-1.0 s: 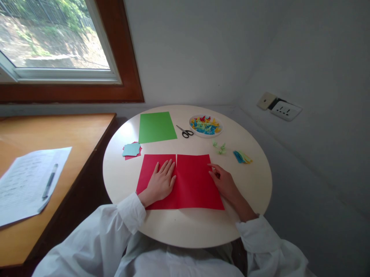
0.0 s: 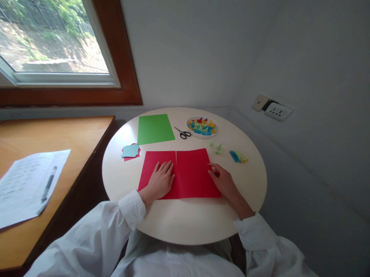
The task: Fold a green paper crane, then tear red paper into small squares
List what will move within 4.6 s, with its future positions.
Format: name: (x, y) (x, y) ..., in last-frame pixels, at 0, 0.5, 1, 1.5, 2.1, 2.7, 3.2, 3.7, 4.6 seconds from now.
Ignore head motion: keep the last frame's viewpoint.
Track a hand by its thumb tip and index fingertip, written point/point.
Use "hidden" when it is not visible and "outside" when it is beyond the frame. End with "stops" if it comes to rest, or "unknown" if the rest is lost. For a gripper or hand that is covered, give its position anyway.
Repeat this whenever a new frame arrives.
left hand: (174, 174)/(175, 165) (175, 177)/(175, 164) (175, 177)/(175, 164) (173, 177)/(174, 171) (176, 184)/(173, 168) (175, 184)/(174, 169) unknown
right hand: (209, 170)/(207, 165) (210, 173)/(205, 168) (210, 173)/(205, 170) (211, 174)/(209, 168) (212, 180)/(209, 175) (213, 183)/(209, 180) stops

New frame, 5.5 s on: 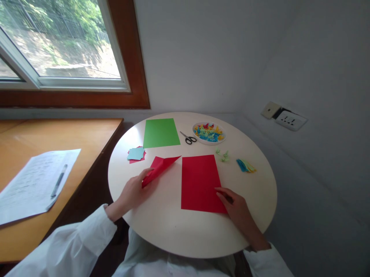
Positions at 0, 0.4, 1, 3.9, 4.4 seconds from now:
red paper half sheet: (160, 167) (151, 121) (157, 128) hidden hidden
left hand: (152, 180)/(154, 170) (139, 129)/(133, 114) (155, 132)/(158, 121) (147, 112)/(147, 111) (150, 127)/(152, 128)

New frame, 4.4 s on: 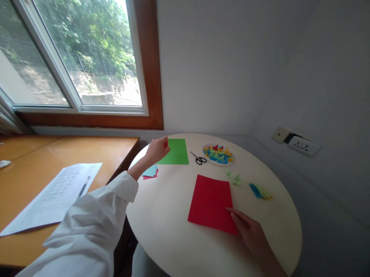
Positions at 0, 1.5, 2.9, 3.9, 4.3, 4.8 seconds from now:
red paper half sheet: (212, 202) (198, 213) stops
left hand: (167, 148)/(168, 148) (178, 221)/(182, 220) (189, 235)/(196, 220) stops
right hand: (230, 214)/(225, 210) (226, 229)/(221, 228) (218, 211)/(217, 207) (222, 210)/(220, 203) (222, 211)/(219, 208) (224, 213)/(220, 212)

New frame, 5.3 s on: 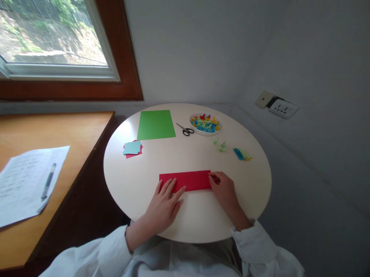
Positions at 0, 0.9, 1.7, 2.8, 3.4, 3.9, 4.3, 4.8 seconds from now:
left hand: (180, 202)/(186, 188) (181, 203)/(185, 188) (182, 203)/(186, 188) (186, 205)/(189, 188) (186, 206)/(190, 189) (189, 207)/(191, 189) (192, 205)/(194, 188) (197, 198)/(200, 184)

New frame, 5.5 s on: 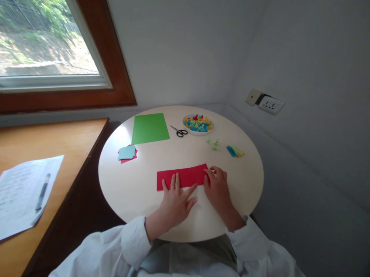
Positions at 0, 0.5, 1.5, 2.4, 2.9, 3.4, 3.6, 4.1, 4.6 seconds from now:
red paper half sheet: (183, 177) (184, 177) (184, 177) (184, 178) (184, 177) (183, 177) (183, 178) (183, 180) (183, 191)
left hand: (195, 199)/(197, 183) (194, 198)/(194, 184) (194, 197)/(196, 183) (193, 197)/(197, 182) (179, 197)/(185, 185) (159, 200)/(165, 188) (159, 200)/(164, 188) (157, 200)/(161, 191) (176, 216)/(176, 200)
right hand: (208, 176)/(202, 170) (199, 195)/(191, 186) (203, 192)/(198, 179) (203, 194)/(197, 184) (202, 194)/(196, 185) (202, 194)/(196, 184) (202, 194)/(196, 184) (201, 195)/(196, 187) (197, 206)/(193, 196)

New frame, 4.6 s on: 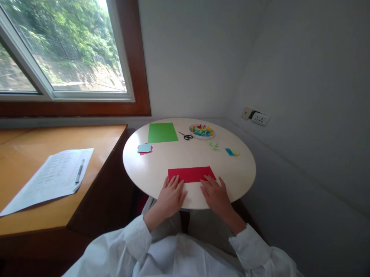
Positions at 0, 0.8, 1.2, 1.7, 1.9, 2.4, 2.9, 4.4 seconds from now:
red paper half sheet: (191, 175) (192, 176) (192, 175) (192, 175) (194, 175) (193, 177) (192, 173) (188, 163)
left hand: (185, 192)/(185, 182) (191, 194)/(189, 183) (184, 193)/(186, 184) (182, 188)/(185, 185) (186, 184)/(188, 178) (187, 183)/(189, 180) (187, 177)/(185, 182) (181, 164)/(185, 167)
right hand: (202, 186)/(198, 181) (195, 190)/(191, 184) (210, 185)/(204, 181) (217, 185)/(211, 180) (216, 183)/(211, 181) (205, 184)/(200, 176) (201, 177)/(196, 177) (201, 160)/(199, 164)

